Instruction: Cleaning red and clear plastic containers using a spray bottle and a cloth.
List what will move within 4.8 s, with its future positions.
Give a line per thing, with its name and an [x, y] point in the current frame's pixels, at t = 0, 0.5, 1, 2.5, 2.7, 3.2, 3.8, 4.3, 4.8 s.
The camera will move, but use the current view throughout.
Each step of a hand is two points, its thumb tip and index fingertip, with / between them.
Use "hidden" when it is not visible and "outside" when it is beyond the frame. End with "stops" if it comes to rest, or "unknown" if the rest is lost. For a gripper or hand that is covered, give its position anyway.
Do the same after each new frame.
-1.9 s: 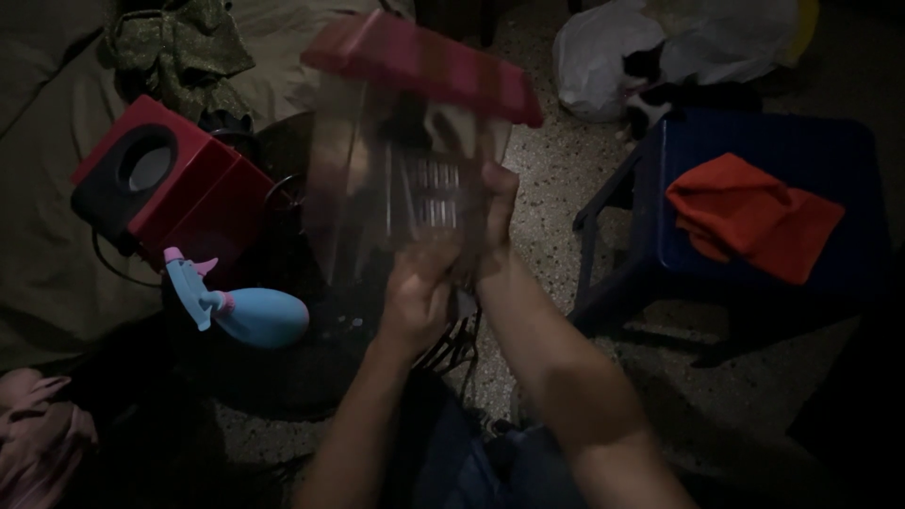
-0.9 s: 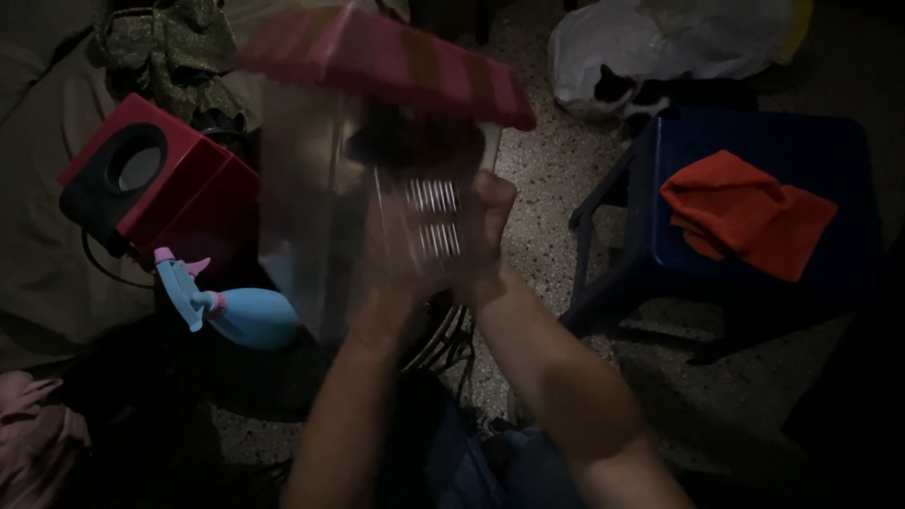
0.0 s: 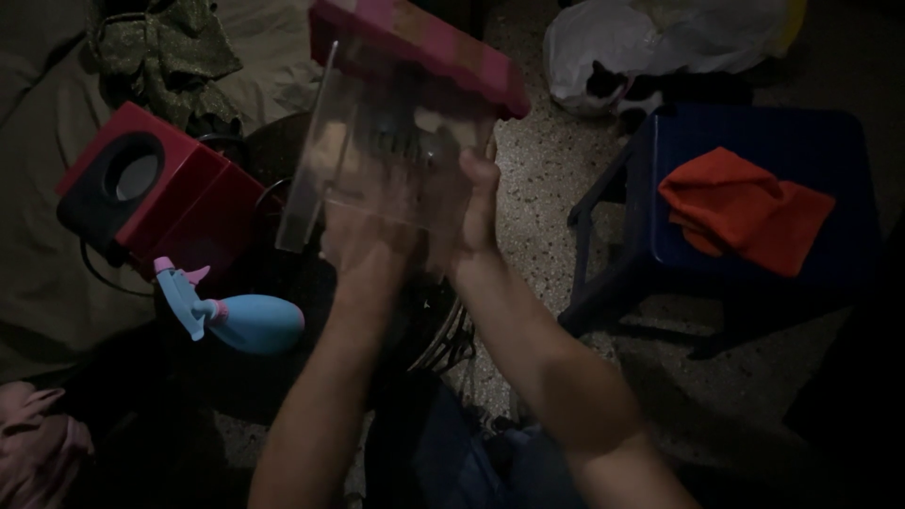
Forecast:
clear plastic container with red striped top: [403, 134] [384, 153] [427, 143] [374, 171] [365, 175] [368, 188] [373, 200] [376, 200] [370, 195]
light gray cloth: hidden hidden [390, 274] [363, 250] [355, 253] [364, 259] [368, 275] [314, 301] [344, 187]
left hand: [402, 189]/[392, 155] [383, 188]/[371, 160] [390, 273]/[382, 254] [353, 255]/[345, 219] [348, 254]/[339, 222] [356, 260]/[346, 232] [363, 274]/[350, 250] [330, 303]/[316, 283] [334, 203]/[341, 191]
right hand: [465, 157]/[446, 111] [442, 178]/[478, 116] [477, 179]/[522, 96] [375, 241]/[448, 135] [371, 252]/[436, 137] [377, 255]/[426, 140] [410, 241]/[441, 139] [428, 214]/[460, 131] [375, 237]/[405, 168]

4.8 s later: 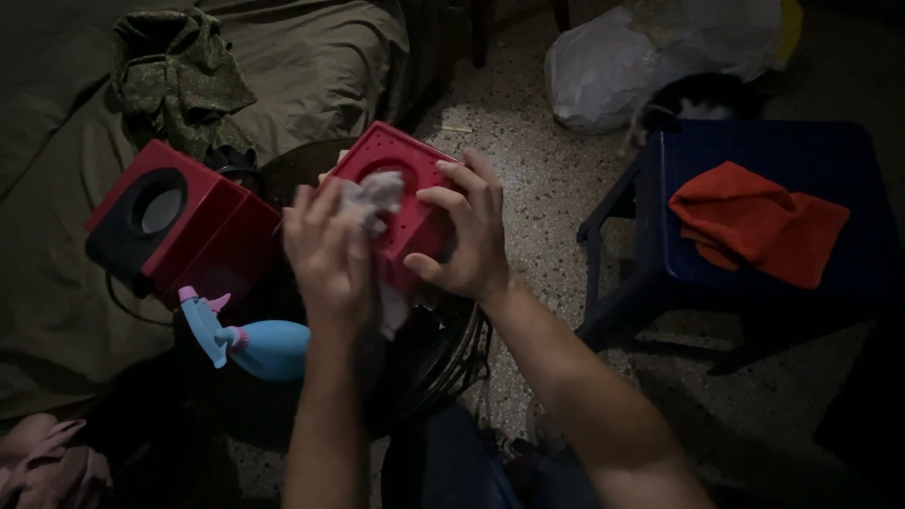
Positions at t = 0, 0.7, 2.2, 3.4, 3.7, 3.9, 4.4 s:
clear plastic container with red striped top: [396, 219] [389, 222] [449, 267] [425, 256] [429, 241] [429, 229] [375, 230]
light gray cloth: [371, 212] [380, 225] [386, 289] [386, 345] [447, 347] [429, 337] [378, 305]
left hand: [362, 228]/[368, 215] [384, 248]/[385, 235] [378, 320]/[371, 252] [323, 334]/[361, 286] [417, 319]/[415, 298] [393, 297]/[399, 286] [346, 307]/[326, 292]
right hand: [403, 260]/[428, 192] [374, 280]/[408, 222] [539, 216]/[499, 173] [528, 210]/[492, 170] [527, 218]/[470, 207] [537, 203]/[464, 177] [473, 178]/[467, 155]

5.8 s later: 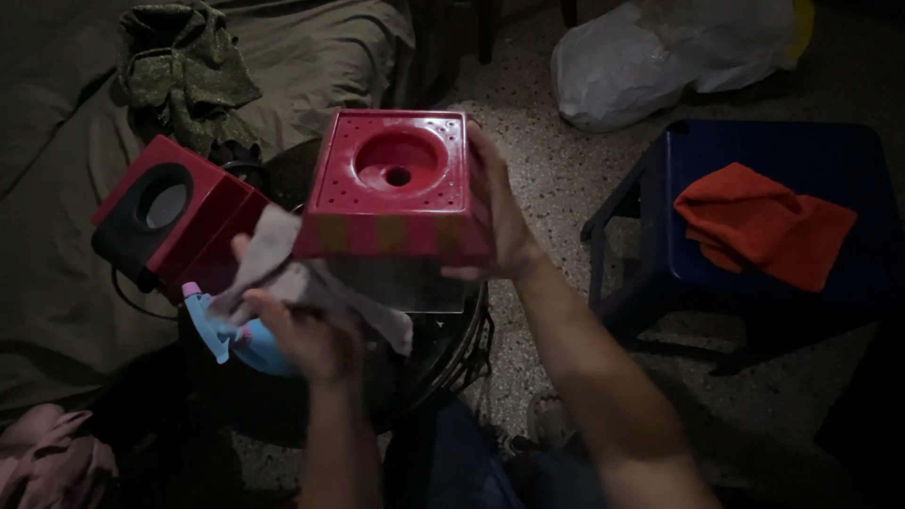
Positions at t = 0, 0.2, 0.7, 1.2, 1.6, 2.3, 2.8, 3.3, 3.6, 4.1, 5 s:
clear plastic container with red striped top: [396, 209] [389, 213] [379, 226] [384, 225] [393, 230] [396, 218] [388, 222] [390, 219] [392, 222] [387, 227] [399, 221]
light gray cloth: [311, 283] [348, 295] [384, 313] [380, 321] [353, 337] [404, 248] [460, 239] [390, 268] [379, 261] [437, 194] [368, 248]
left hand: [251, 301]/[252, 248] [269, 302]/[315, 249] [328, 298]/[346, 278] [329, 326]/[346, 297] [327, 340]/[335, 326] [421, 276]/[406, 236] [476, 264]/[466, 238] [388, 287]/[384, 260] [377, 277]/[370, 247] [443, 213]/[422, 172] [355, 201]/[320, 195]
right hand: [440, 290]/[469, 126] [431, 294]/[458, 138] [418, 297]/[437, 160] [433, 302]/[434, 158] [455, 304]/[437, 156] [453, 302]/[439, 156] [458, 292]/[445, 159] [444, 302]/[437, 158] [446, 302]/[438, 158] [435, 295]/[428, 166] [434, 304]/[438, 160]

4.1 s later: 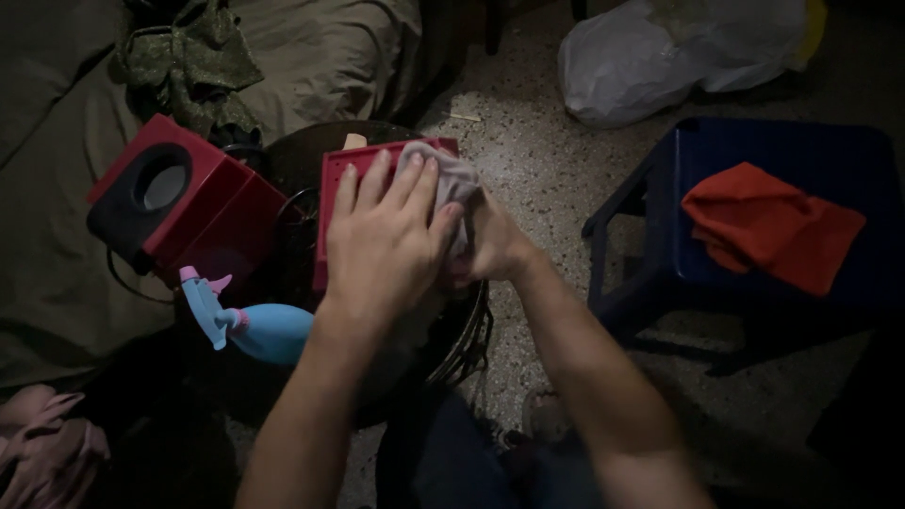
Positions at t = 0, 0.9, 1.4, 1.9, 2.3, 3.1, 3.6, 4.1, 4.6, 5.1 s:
clear plastic container with red striped top: [393, 219] [407, 214] [399, 214] [394, 201] [391, 204] [408, 197] [398, 199] [381, 213] stops
light gray cloth: [445, 187] [373, 239] [367, 259] [447, 217] [460, 195] [400, 229] [395, 251] [392, 402] [269, 414] [320, 372]
left hand: [451, 206]/[430, 163] [361, 191]/[325, 183] [355, 248]/[333, 253] [449, 231]/[439, 211] [462, 179]/[435, 151] [358, 168]/[338, 170] [387, 255]/[353, 226] [366, 410]/[350, 394] [285, 424]/[260, 428] [338, 407]/[305, 383]
right hand: [440, 290]/[436, 157] [438, 299]/[447, 150] [442, 297]/[450, 147] [444, 286]/[457, 136] [449, 284]/[475, 136] [456, 287]/[468, 134] [451, 295]/[457, 139] [522, 288]/[517, 111] [324, 431]/[288, 377] [326, 357]/[303, 339]

